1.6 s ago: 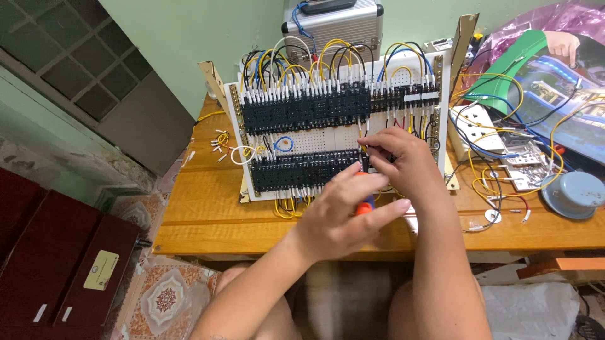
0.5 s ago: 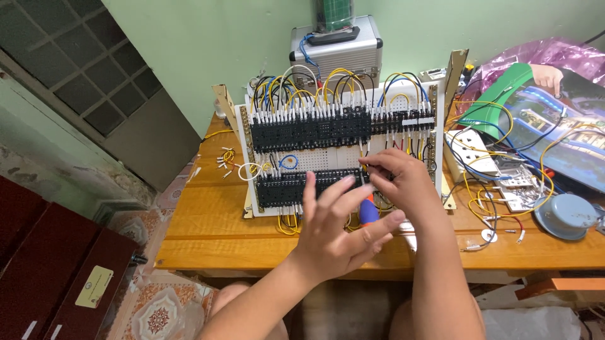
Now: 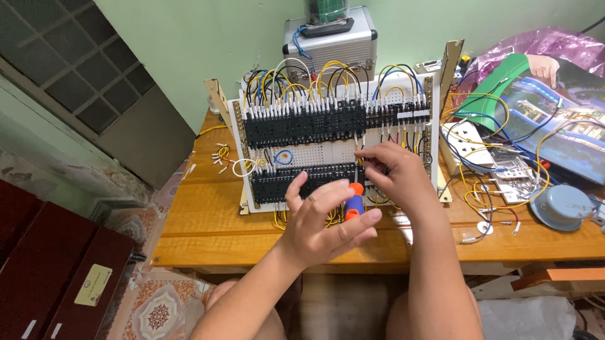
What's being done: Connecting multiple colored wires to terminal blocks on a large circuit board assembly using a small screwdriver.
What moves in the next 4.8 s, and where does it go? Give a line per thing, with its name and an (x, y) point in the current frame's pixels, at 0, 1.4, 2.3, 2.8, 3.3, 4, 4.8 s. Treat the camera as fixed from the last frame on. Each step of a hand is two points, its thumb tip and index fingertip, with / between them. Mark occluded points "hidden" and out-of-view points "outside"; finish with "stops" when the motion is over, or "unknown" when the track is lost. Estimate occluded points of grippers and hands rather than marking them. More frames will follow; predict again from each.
blue and orange screwdriver: (354, 201) (346, 161) (339, 160) (339, 160) (339, 160) (336, 164) (330, 175)
left hand: (371, 226)/(380, 216) (368, 157)/(366, 155) (359, 158)/(361, 157) (360, 157)/(360, 158) (359, 158)/(360, 158) (357, 168)/(356, 155) (349, 173)/(347, 152)
right hand: (365, 166)/(358, 156) (368, 161)/(371, 146) (364, 158)/(365, 150) (362, 154)/(373, 154) (364, 154)/(378, 155) (363, 168)/(358, 153) (363, 166)/(361, 156)

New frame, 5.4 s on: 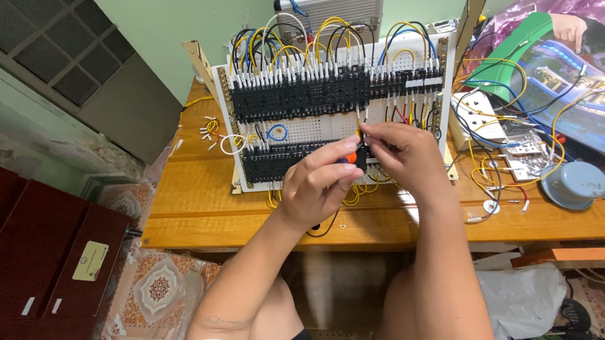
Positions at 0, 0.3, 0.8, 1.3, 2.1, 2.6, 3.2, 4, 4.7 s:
blue and orange screwdriver: (345, 161) (361, 197) (356, 181) (363, 189) (345, 204) (305, 156) (338, 155) stops
left hand: (360, 171)/(354, 167) (378, 202)/(399, 208) (365, 220)/(388, 210) (369, 227)/(391, 217) (355, 223)/(369, 237) (325, 151)/(318, 125) (346, 154)/(351, 136) stops

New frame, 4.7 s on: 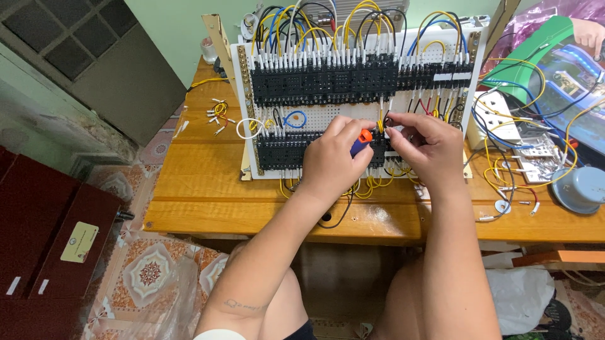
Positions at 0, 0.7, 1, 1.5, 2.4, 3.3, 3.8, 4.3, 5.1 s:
blue and orange screwdriver: (359, 144) (360, 145) (361, 144) (360, 144) (360, 145) (377, 154) (374, 151) (370, 150) (377, 147)
short black wire with white ends: (387, 122) (387, 125) (386, 124) (386, 125) (387, 124) (389, 121) (402, 122) (385, 120) (391, 123)
left hand: (365, 146)/(373, 126) (365, 147)/(373, 127) (366, 146)/(372, 128) (365, 147)/(372, 128) (366, 146)/(374, 123) (384, 162)/(401, 127) (384, 153)/(400, 135) (391, 149)/(387, 146) (403, 146)/(397, 148)
right hand: (389, 131)/(391, 118) (390, 130)/(390, 116) (387, 132)/(387, 118) (391, 130)/(388, 117) (392, 131)/(385, 118) (422, 170)/(424, 154) (419, 102)/(439, 124) (383, 117)/(379, 112) (391, 142)/(396, 118)

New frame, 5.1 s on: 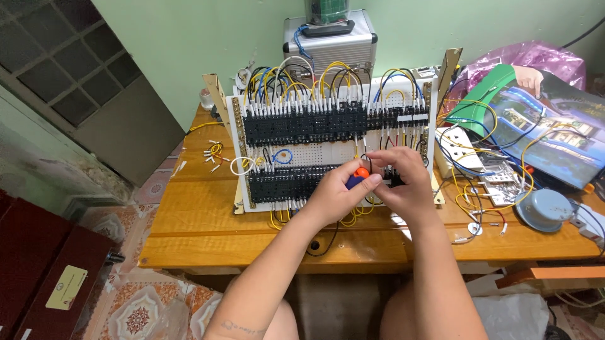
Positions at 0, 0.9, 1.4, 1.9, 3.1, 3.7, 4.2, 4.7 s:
left hand: (377, 177)/(373, 180) (364, 178)/(366, 159) (373, 173)/(368, 171) (369, 164)/(365, 171) (370, 161)/(372, 158) (375, 162)/(379, 158) (375, 167)/(371, 164) (365, 178)/(373, 166)
right hand: (368, 174)/(369, 154) (380, 164)/(376, 157) (378, 166)/(376, 158) (364, 176)/(370, 175) (364, 170)/(363, 170) (377, 178)/(376, 178) (379, 175)/(376, 173) (389, 168)/(385, 172)

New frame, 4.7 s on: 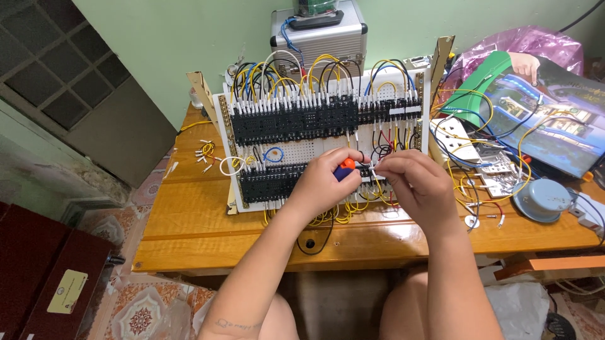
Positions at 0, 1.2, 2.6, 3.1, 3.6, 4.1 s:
short black wire with white ends: (361, 158) (358, 152) (354, 151) (354, 148) (354, 150) (354, 155)
left hand: (356, 175)/(364, 162) (359, 161)/(357, 163) (345, 152)/(350, 172) (346, 152)/(353, 166) stops
right hand: (379, 164)/(375, 168) (368, 142)/(364, 137) (352, 160)/(351, 150) (352, 160)/(346, 151) (348, 162)/(350, 151) (376, 163)/(350, 143)

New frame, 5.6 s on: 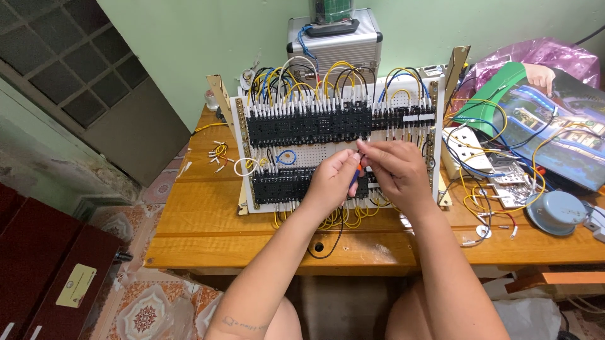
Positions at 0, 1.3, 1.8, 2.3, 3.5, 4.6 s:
blue and orange screwdriver: (354, 178) (354, 182) (351, 179) (346, 169) (357, 159) (362, 158)
left hand: (354, 158)/(366, 166) (357, 158)/(369, 158) (355, 153)/(359, 155) stops
right hand: (364, 156)/(355, 148) (364, 166)/(359, 150) (364, 164)/(363, 153) (378, 167)/(371, 145) (373, 165)/(377, 162) (374, 162)/(384, 165)

